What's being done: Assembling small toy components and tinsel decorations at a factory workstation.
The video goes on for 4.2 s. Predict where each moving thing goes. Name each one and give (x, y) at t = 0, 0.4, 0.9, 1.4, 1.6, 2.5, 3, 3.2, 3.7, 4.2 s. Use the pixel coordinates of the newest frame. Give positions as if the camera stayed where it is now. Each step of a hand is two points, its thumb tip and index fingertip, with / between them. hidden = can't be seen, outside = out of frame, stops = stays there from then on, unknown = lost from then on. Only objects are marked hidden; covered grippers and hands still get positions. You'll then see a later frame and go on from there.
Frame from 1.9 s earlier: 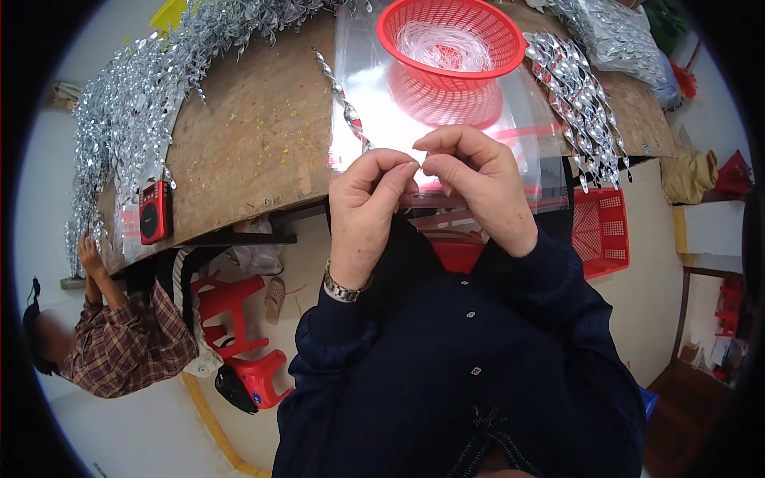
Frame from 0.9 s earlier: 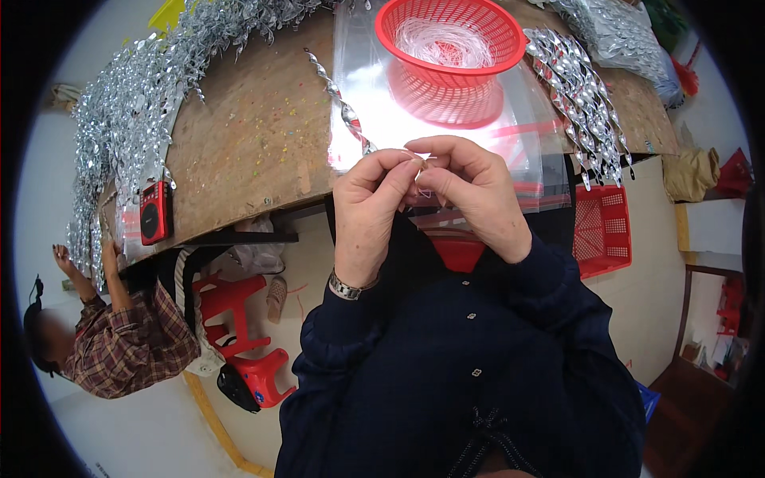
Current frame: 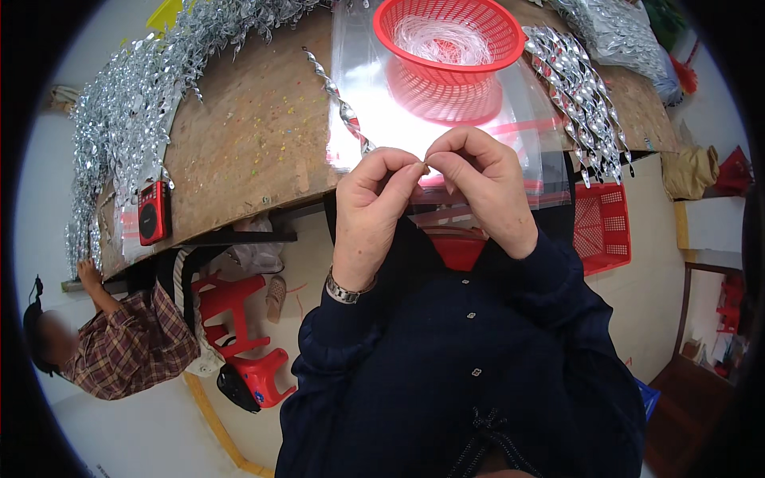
thin translucent string: (426, 166) (429, 166) (434, 166) (438, 166) (438, 166) (437, 169) (437, 172) (437, 171) (440, 174) (442, 177)
left hand: (414, 167)/(422, 164) (418, 173)/(422, 168) (419, 174)/(422, 168) (428, 172)/(435, 174) (424, 171)/(434, 170) (424, 174)/(429, 171) (425, 175)/(430, 172) (423, 174)/(430, 171) (424, 177)/(428, 174) (431, 181)/(434, 178)
right hand: (436, 158)/(432, 155) (438, 161)/(435, 159) (440, 162)/(439, 155) (447, 153)/(444, 155) (446, 154)/(444, 156) (452, 149)/(445, 166) (446, 163)/(447, 168) (447, 161)/(449, 166) (460, 143)/(449, 160) (452, 168)/(456, 173)

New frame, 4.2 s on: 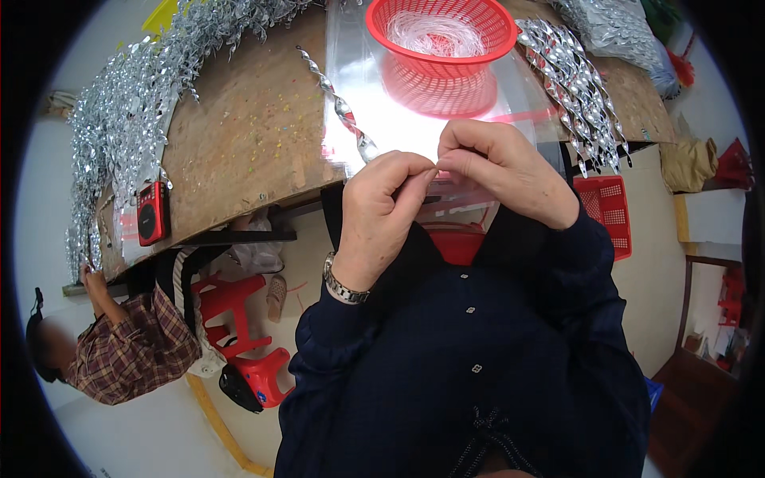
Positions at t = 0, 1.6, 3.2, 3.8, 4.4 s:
thin translucent string: (436, 168) (415, 129) (419, 150) stops
left hand: (426, 173)/(429, 170) (403, 147)/(411, 144) (410, 159)/(422, 161) stops
right hand: (447, 159)/(451, 164) (441, 147)/(440, 149) (430, 148)/(432, 145) (436, 140)/(431, 129) (428, 151)/(429, 149)

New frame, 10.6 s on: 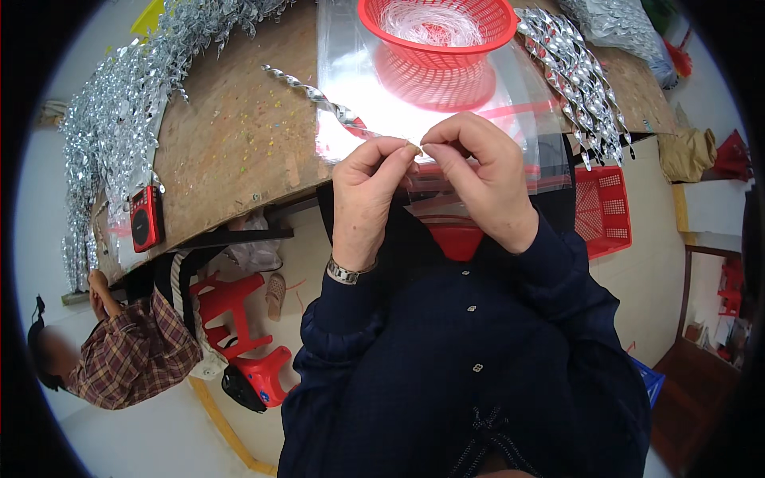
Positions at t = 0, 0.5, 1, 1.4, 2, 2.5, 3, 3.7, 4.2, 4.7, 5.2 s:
thin translucent string: (421, 148) (417, 143) (418, 145) (421, 145) (429, 144) (431, 134) (434, 130) (435, 159) (426, 147) (422, 150) (420, 151)
right hand: (438, 143)/(435, 137) (435, 145)/(434, 139) (439, 148)/(435, 140) (439, 145)/(436, 138) (438, 136)/(434, 136) (441, 126)/(433, 128) (448, 120)/(437, 121) (433, 146)/(426, 141) (437, 142)/(433, 140) (439, 148)/(440, 144) (433, 147)/(435, 141)

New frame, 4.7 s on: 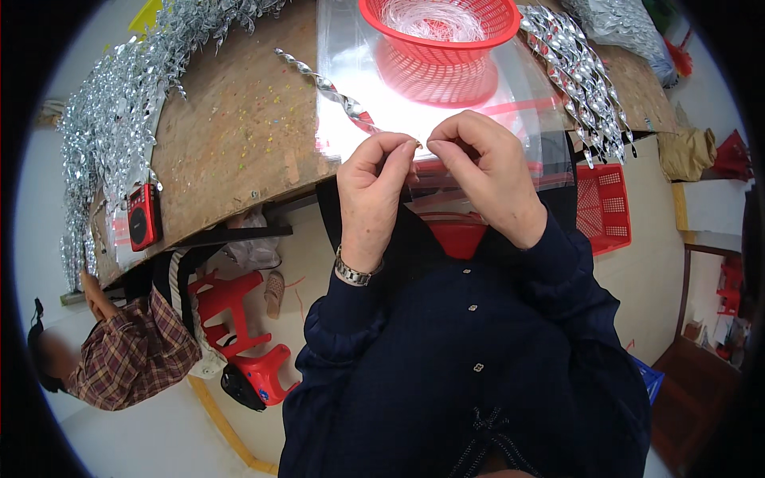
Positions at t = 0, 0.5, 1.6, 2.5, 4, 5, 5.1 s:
right hand: (441, 143)/(442, 139) (435, 142)/(438, 136) (435, 142)/(437, 142) (438, 138)/(432, 131) (422, 131)/(415, 135) (426, 125)/(422, 126) (427, 124)/(422, 125)

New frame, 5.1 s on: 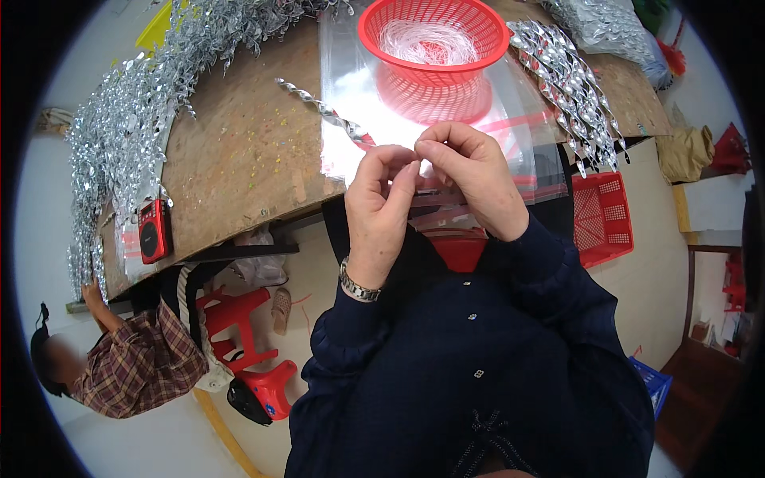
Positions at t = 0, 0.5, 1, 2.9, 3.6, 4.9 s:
thin translucent string: (418, 153) (408, 145) (411, 148) (429, 143) (422, 151) (442, 139)
left hand: (413, 167)/(414, 157) (407, 155)/(412, 149) (404, 155)/(410, 154) (413, 165)/(421, 165) (398, 160)/(408, 161) (415, 171)/(423, 174)
right hand: (423, 146)/(419, 146) (421, 151)/(417, 150) (425, 146)/(416, 145) (439, 137)/(428, 133) (436, 145)/(427, 145) (455, 126)/(445, 133)

